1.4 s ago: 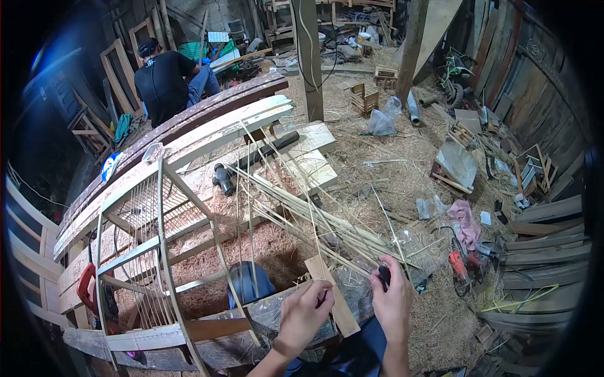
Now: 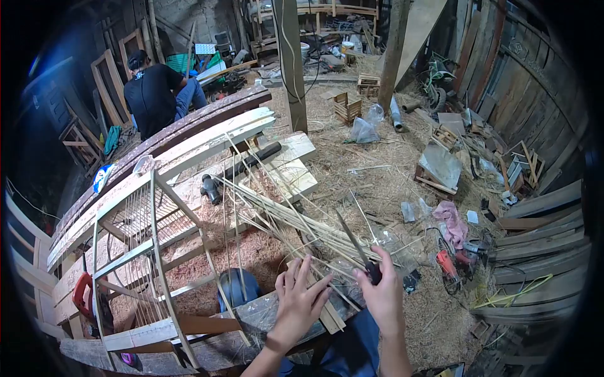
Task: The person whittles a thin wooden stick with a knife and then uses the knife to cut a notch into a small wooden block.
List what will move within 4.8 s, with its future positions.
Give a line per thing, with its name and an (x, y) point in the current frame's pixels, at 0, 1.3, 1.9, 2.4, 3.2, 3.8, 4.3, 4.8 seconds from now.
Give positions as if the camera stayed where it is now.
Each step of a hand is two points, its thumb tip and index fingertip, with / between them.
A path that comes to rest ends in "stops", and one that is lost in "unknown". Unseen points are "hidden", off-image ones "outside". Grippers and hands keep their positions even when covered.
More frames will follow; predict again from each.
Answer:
knife with black handle: (360, 249) (353, 238) (347, 235) (348, 252) (353, 260) (294, 231) (296, 231) (309, 225)
thin wooden stick: (304, 243) (303, 229) (302, 226) (299, 232) (293, 234) (284, 226) (279, 226) (279, 227)
left hand: (328, 291)/(330, 275) (324, 277)/(321, 261) (322, 274)/(318, 258) (322, 276)/(319, 261) (311, 273)/(307, 257) (300, 270)/(296, 257) (293, 268)/(289, 254) (298, 262)/(290, 245)
right hand: (356, 270)/(372, 249) (346, 241)/(359, 212) (341, 241)/(352, 208) (342, 256)/(349, 226) (343, 266)/(353, 232) (294, 238)/(310, 200) (295, 238)/(307, 201) (312, 238)/(321, 208)

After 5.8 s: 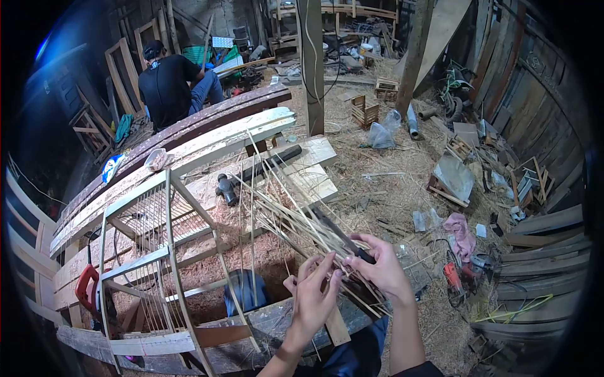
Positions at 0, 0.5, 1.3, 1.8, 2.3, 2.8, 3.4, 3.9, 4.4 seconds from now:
knife with black handle: (343, 238) (356, 227) (354, 247) (362, 247) (372, 272) (427, 283) (358, 353) (326, 371) outside
thin wooden stick: (321, 243) (316, 246) (314, 248) (290, 256) (324, 240) (392, 246) (359, 297) (371, 310) (403, 327)
left hand: (341, 272)/(332, 253) (332, 276)/(327, 264) (322, 290)/(312, 281) (301, 307)/(290, 299) (330, 325)/(317, 309) (359, 355)/(350, 332) (337, 359)/(348, 352) (327, 370)/(334, 359) outside/(343, 373)
right hand: (347, 259)/(348, 240) (348, 249)/(357, 233) (349, 247)/(357, 232) (358, 251)/(368, 236) (363, 271)/(374, 252) (382, 322)/(412, 280) (340, 375)/(371, 343) outside/(357, 369) outside

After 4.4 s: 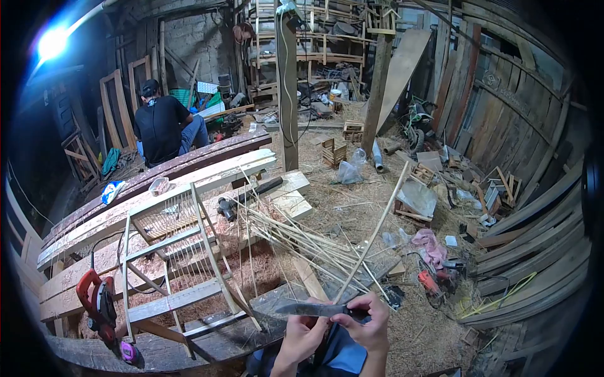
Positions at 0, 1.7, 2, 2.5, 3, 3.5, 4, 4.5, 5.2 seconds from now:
knife with black handle: (321, 310) (443, 271) (367, 293) (315, 306) (325, 311) (344, 307) (329, 304) (341, 310) (330, 309)
thin wooden stick: (362, 256) hidden (343, 247) (354, 251) (361, 258) (344, 248) (363, 256) (360, 258) (380, 258)
left hand: (329, 311)/(331, 303) (312, 318)/(316, 313) (327, 297)/(332, 294) (330, 309)/(332, 313) (333, 316)/(331, 324) (322, 304)/(328, 311) (333, 309)/(333, 320) (335, 305)/(336, 319) (339, 315)/(339, 314)
right hand: (329, 317)/(350, 305) (444, 266)/(444, 271) (370, 301)/(385, 296) (332, 316)/(348, 304) (342, 315)/(357, 303) (357, 315)/(370, 303) (345, 309)/(361, 297) (350, 315)/(357, 307) (341, 316)/(354, 304)

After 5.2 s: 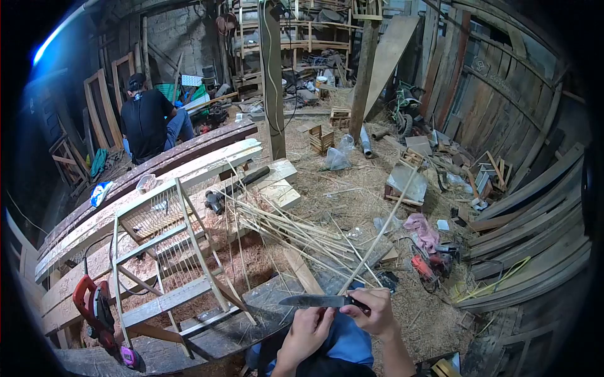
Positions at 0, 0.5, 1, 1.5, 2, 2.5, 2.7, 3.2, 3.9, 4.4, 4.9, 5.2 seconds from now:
knife with black handle: (323, 302) (330, 298) (340, 297) (331, 297) (343, 291) (321, 297) (325, 296) (345, 297) (348, 302) (318, 314) (350, 292) (376, 279)
thin wooden stick: (372, 247) (363, 252) (362, 247) (365, 251) (351, 237) (366, 249) (367, 253) (381, 259) (351, 258) (356, 263) (350, 253) (345, 247)
left hand: (333, 307)/(332, 305) (338, 305)/(337, 310) (340, 300)/(344, 309) (338, 302)/(339, 313) (330, 295)/(332, 308) (333, 302)/(335, 315) (336, 303)/(337, 316) (348, 305)/(345, 318) (328, 310)/(325, 326) (333, 318)/(332, 330) (325, 310)/(322, 327) (326, 301)/(333, 313)
right hand: (335, 308)/(348, 295) (340, 303)/(352, 289) (347, 303)/(352, 293) (346, 301)/(359, 289) (350, 299)/(361, 290) (338, 303)/(353, 288) (344, 300)/(358, 287) (360, 300)/(374, 289) (363, 306)/(376, 295) (338, 320)/(348, 306) (352, 298)/(364, 287) (388, 286)/(396, 279)

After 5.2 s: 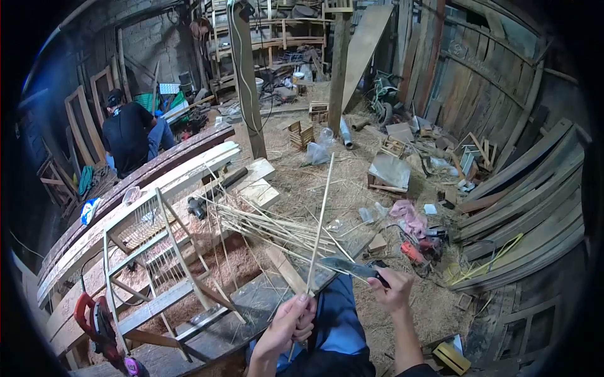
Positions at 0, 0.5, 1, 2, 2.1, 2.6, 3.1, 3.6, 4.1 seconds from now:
knife with black handle: (355, 270) (337, 272) (347, 263) (328, 286) (318, 287) (301, 278) (314, 268) (390, 243) (301, 301)
thin wooden stick: (317, 240) (304, 230) (301, 240) (310, 238) (324, 245) (323, 248) (327, 255) (305, 257) (307, 254)
left hand: (303, 294)/(312, 307) (298, 274)/(301, 286) (295, 281)/(301, 266) (297, 284)/(300, 270) (304, 289)/(310, 282) (303, 286)/(307, 283) (303, 290)/(305, 287) (289, 294)/(292, 293) (300, 287)/(300, 280)
right hand: (367, 276)/(376, 269) (340, 281)/(350, 276) (355, 275)/(367, 272) (338, 292)/(346, 282) (329, 293)/(338, 280) (320, 284)/(326, 269) (334, 275)/(343, 264) (401, 263)/(405, 256) (318, 300)/(329, 288)

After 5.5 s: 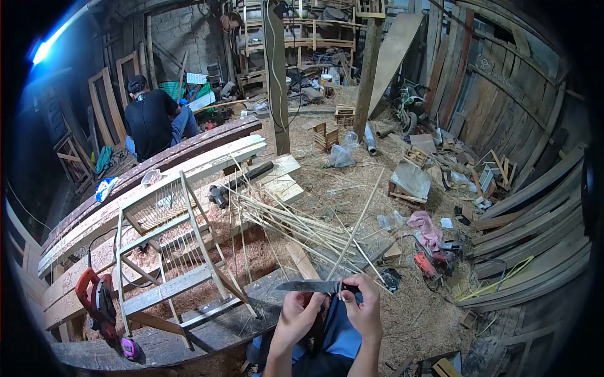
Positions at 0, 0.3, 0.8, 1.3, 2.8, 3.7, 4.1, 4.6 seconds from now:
knife with black handle: (318, 287) (318, 284) (320, 287) (342, 276) (333, 278) (323, 282) (340, 277) (388, 262)
thin wooden stick: (347, 245) (346, 245) (352, 245) (348, 249) (338, 245) (347, 258) (352, 264) (331, 258)
left hand: (323, 288)/(328, 294) (323, 288)/(327, 293) (327, 293)/(325, 293) (327, 292)/(327, 293) (314, 283)/(321, 282) (324, 292)/(326, 292) (326, 294)/(328, 285) (316, 286)/(326, 286)
right hand: (337, 287)/(345, 281) (336, 287)/(343, 281) (336, 289)/(339, 279) (360, 278)/(363, 272) (347, 284)/(355, 274) (341, 286)/(349, 274) (358, 281)/(363, 273) (397, 271)/(397, 269)

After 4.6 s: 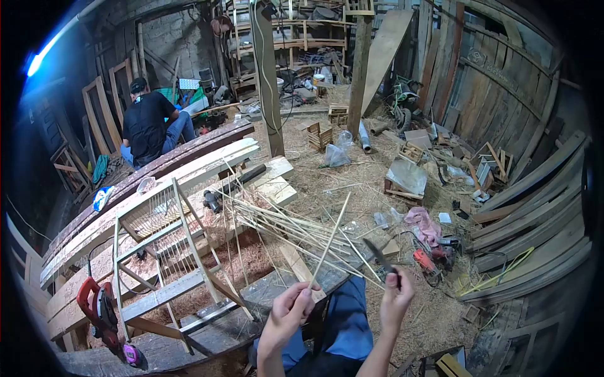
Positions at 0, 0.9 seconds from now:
knife with black handle: (381, 261) (352, 284)
thin wooden stick: (322, 259) (350, 269)
left hand: (308, 288)/(319, 287) (326, 298)/(331, 294)
right hand: (390, 270)/(391, 267) (338, 277)/(342, 280)

